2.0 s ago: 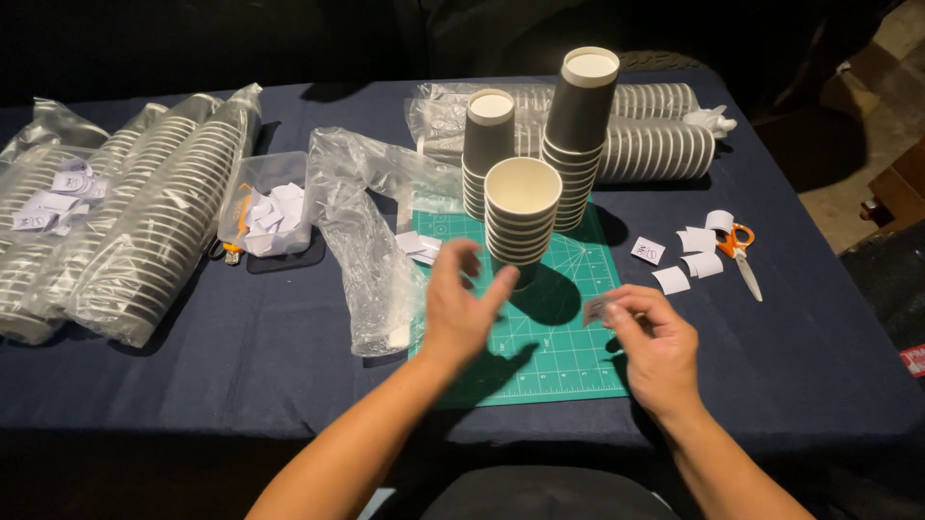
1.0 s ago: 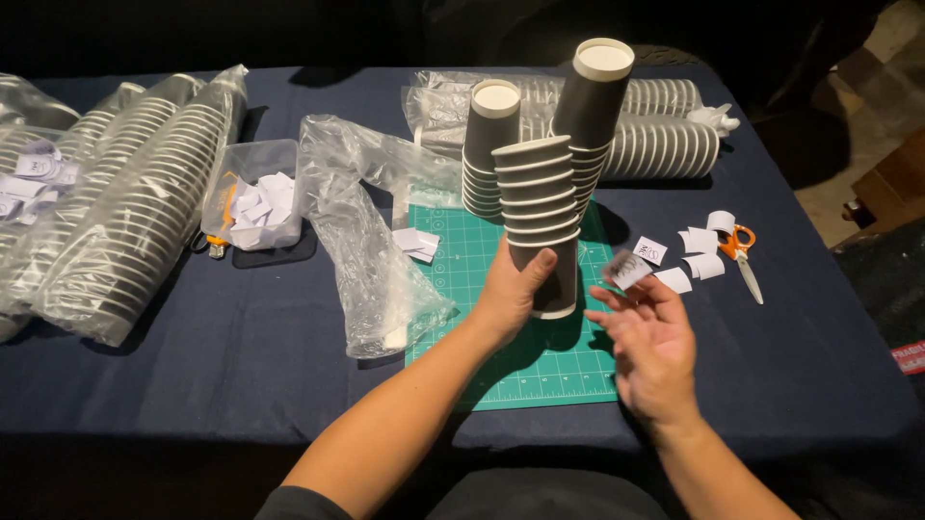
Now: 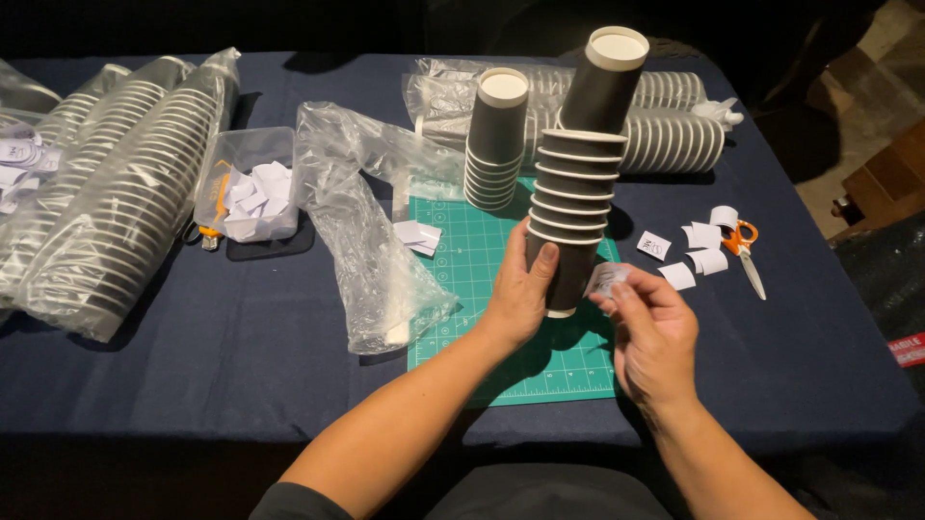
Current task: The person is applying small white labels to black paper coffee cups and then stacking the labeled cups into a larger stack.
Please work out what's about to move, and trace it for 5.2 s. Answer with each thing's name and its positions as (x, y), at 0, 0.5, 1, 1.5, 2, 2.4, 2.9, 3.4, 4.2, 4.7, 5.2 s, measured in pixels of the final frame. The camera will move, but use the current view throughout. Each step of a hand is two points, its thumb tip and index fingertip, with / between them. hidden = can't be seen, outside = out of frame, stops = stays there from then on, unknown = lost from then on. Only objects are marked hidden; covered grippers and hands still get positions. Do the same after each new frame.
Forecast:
stack of black paper cups: (571, 220) (564, 222) (567, 223) (576, 227) (577, 226) (577, 229) (609, 244) (640, 249) (557, 324) (527, 220) (552, 213)
black paper cup: (562, 279) (560, 279) (563, 281) (567, 284) (568, 285) (567, 288) (582, 300) (591, 297) (519, 227) (526, 191) (562, 184)
black paper cup: hidden hidden hidden hidden hidden hidden hidden hidden (576, 390) (531, 272) (535, 265)
small white label: (607, 280) (581, 283) (580, 281) (575, 287) (572, 287) (569, 290) (583, 307) (599, 316) (524, 235) hidden hidden
small white label: (653, 244) (653, 244) (653, 244) (653, 244) (653, 244) (653, 244) (653, 244) (653, 244) (653, 244) (653, 244) (629, 249)
left hand: (555, 238)/(547, 212) (549, 243)/(544, 216) (547, 244)/(550, 221) (554, 245)/(564, 222) (546, 239)/(570, 221) (545, 237)/(576, 218) (587, 264)/(593, 250) (617, 332)/(603, 270) (523, 225)/(500, 185) (552, 249)/(481, 159) (549, 242)/(492, 168)
right hand: (619, 289)/(621, 282) (584, 280)/(593, 284) (580, 278)/(593, 282) (575, 264)/(609, 239) (552, 302)/(579, 241) (579, 268)/(590, 234) (578, 258)/(604, 229) (600, 267)/(620, 215) (550, 354)/(544, 297) (642, 234)/(650, 201) (639, 248)/(635, 233)

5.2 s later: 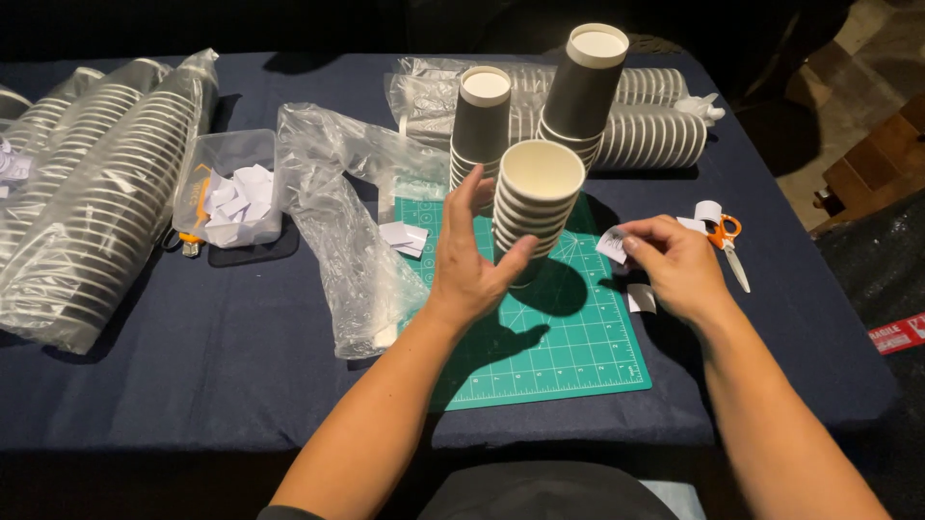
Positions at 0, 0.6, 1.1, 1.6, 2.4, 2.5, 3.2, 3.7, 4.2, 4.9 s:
small white label: (614, 246) (602, 316) (592, 292) (601, 286) (604, 285) (604, 285) (602, 284) (603, 285) (583, 286) (644, 274)
left hand: (533, 241)/(474, 167) (587, 305)/(581, 308) (578, 292)/(581, 298) (586, 292)/(591, 288) (586, 300)/(588, 294) (587, 301)/(589, 294) (589, 301)/(591, 291) (587, 301)/(590, 293) (584, 300)/(583, 295) (453, 259)/(451, 257)
right hand: (624, 244)/(619, 230) (602, 307)/(614, 281) (587, 306)/(588, 299) (591, 303)/(595, 291) (593, 303)/(594, 295) (593, 304)/(594, 295) (593, 302)/(594, 294) (594, 302)/(594, 294) (581, 309)/(586, 292) (668, 281)/(660, 283)

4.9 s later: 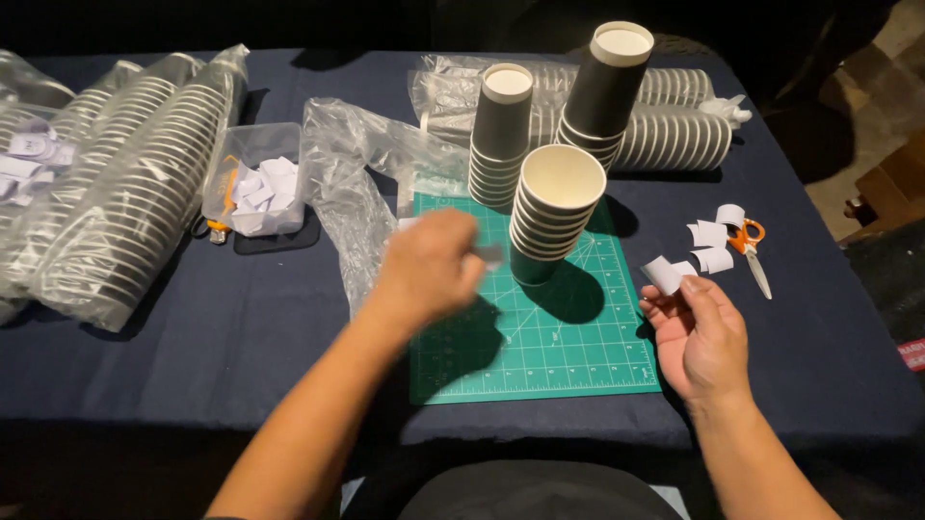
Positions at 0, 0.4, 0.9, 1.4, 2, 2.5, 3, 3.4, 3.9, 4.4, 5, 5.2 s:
stack of black paper cups: (551, 212) (551, 212) (551, 212) (551, 212) (546, 206) (560, 227) (562, 230) (563, 230) (567, 232) (564, 229) (580, 238) (576, 237)
black paper cup: (536, 266) (536, 266) (536, 266) (536, 266) (542, 260) (559, 282) (560, 283) (562, 283) (563, 287) (557, 285) (564, 294) (564, 290)
small white label: (662, 274) (642, 282) (588, 304) (633, 302) (655, 287) (596, 300) (581, 287) (580, 285) (575, 287) (565, 286) (576, 296) (574, 294)
white label backing paper: (487, 256) (435, 234) (426, 231) stops
left hand: (470, 254)/(468, 252) (425, 224)/(419, 216) (580, 314)/(577, 316) (553, 269)/(507, 227) (531, 222)/(564, 233) (576, 244)/(560, 243) (562, 242)/(557, 251) (563, 242)/(560, 250) (556, 236)/(580, 247) (539, 229)/(576, 247) (568, 251)/(567, 253) (569, 241)/(577, 254)
right hand: (686, 284)/(678, 286) (663, 288)/(656, 287) (598, 339)/(598, 325) (645, 303)/(643, 300) (661, 306)/(666, 295) (599, 299)/(606, 296) (582, 285)/(589, 288) (583, 285)/(590, 287) (577, 286)/(620, 254) (572, 288)/(591, 256) (548, 302)/(571, 269) (555, 309)/(571, 268)

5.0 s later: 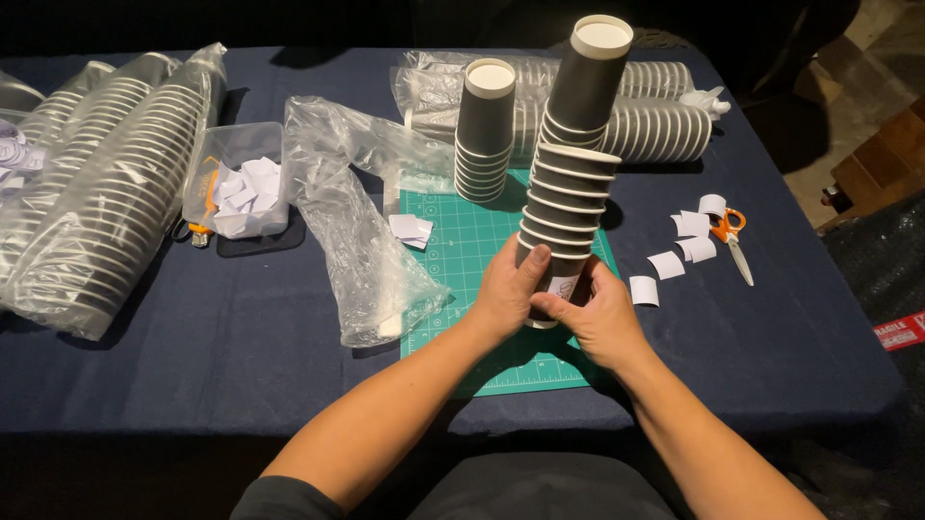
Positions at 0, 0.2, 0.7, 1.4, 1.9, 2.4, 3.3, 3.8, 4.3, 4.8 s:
stack of black paper cups: (562, 231) (559, 230) (597, 256) (623, 254) (606, 302) (530, 254) (527, 244) (512, 214) (527, 214) (527, 214)
black paper cup: (549, 287) (548, 284) (570, 310) (583, 312) (489, 213) (495, 206) (489, 181) (512, 184) (535, 182) (535, 182)
small white label: (561, 289) (558, 287) (576, 318) (592, 321) (502, 207) (514, 213) (509, 183) hidden hidden hidden
small white label: (643, 290) (643, 290) (643, 290) (643, 290) (643, 290) (643, 290) (643, 290) (643, 290) (634, 297) (573, 327)
left hand: (551, 245)/(550, 247) (551, 235)/(561, 247) (599, 288)/(588, 272) (599, 341)/(601, 307) (493, 199)/(501, 199) (514, 214)/(514, 202) (502, 211)/(511, 194) (545, 245)/(487, 185) (536, 249)/(472, 182) (574, 333)/(572, 336)
right hand: (533, 296)/(555, 263) (540, 303)/(555, 261) (574, 249)/(586, 236) (622, 249)/(598, 217) (592, 297)/(593, 280) (514, 309)/(574, 221) (535, 315)/(579, 255) (638, 314)/(624, 270) (639, 287)/(646, 275) (587, 327)/(596, 294)

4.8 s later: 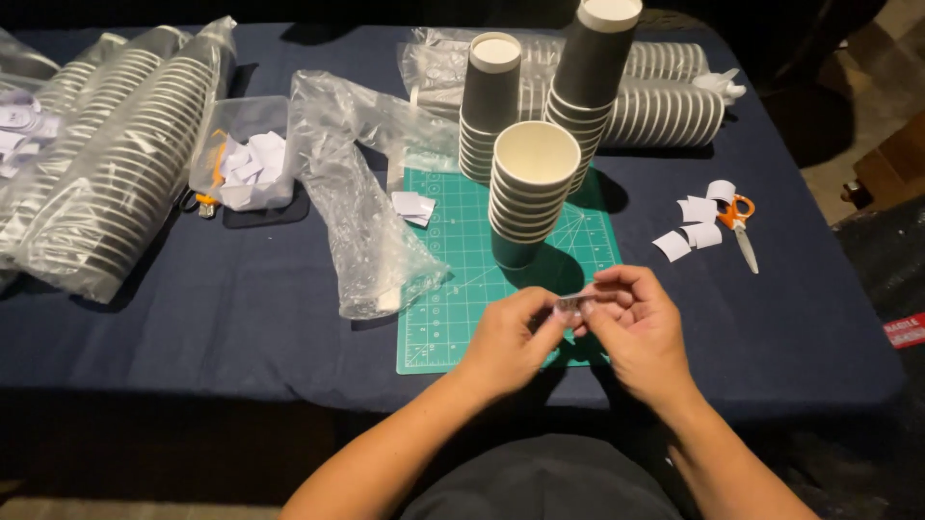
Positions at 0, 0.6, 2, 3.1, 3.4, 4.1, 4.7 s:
small white label: (571, 305) (566, 318) (565, 310) (562, 302) (561, 304) (544, 311) (603, 274)
left hand: (572, 311)/(570, 315) (554, 315)/(555, 324) (548, 315)/(551, 305) (549, 320)/(550, 309) (548, 318)/(552, 310) (547, 324)/(550, 320) (452, 283)/(457, 282)
right hand: (586, 307)/(597, 276) (567, 313)/(576, 308) (556, 321)/(556, 312) (555, 322)/(552, 317) (553, 322)/(553, 317) (545, 329)/(549, 316) (625, 278)/(618, 283)

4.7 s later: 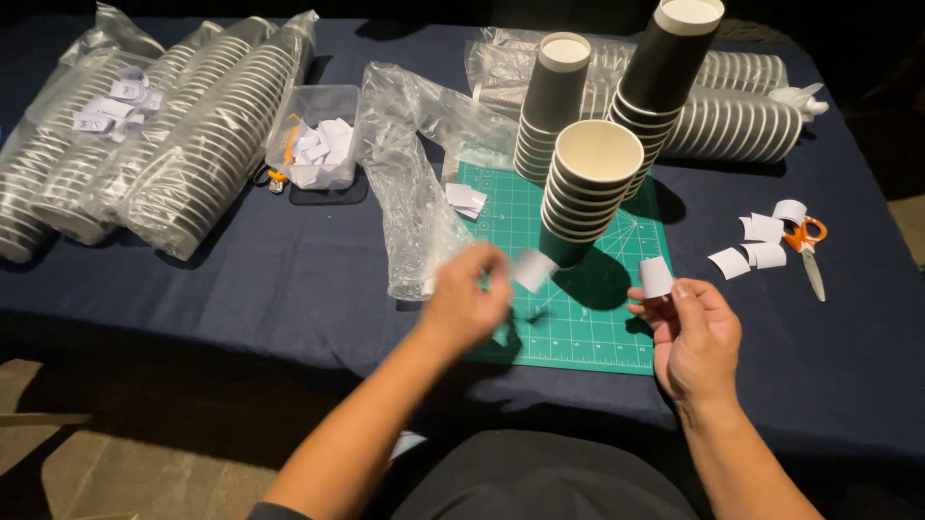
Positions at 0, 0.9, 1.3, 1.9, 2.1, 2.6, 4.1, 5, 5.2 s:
small white label: (656, 276) (591, 294) (599, 308) (678, 294) (680, 294) (644, 269) (601, 257) (585, 253) (594, 263)
white label backing paper: (533, 269) (485, 208) stops
left hand: (500, 272)/(505, 271) (585, 301)/(587, 301) (597, 318)/(597, 309) (609, 243)/(581, 190) (572, 205)/(587, 204) (592, 217)/(594, 210) (575, 216)/(567, 187) (550, 206)/(585, 203) (572, 224)/(583, 192)
right hand: (678, 286)/(669, 290) (594, 317)/(592, 312) (615, 310)/(616, 306) (694, 301)/(688, 297) (695, 303)/(690, 295) (652, 296)/(658, 266) (602, 250)/(613, 252) (587, 263)/(612, 230) (596, 249)/(607, 231)

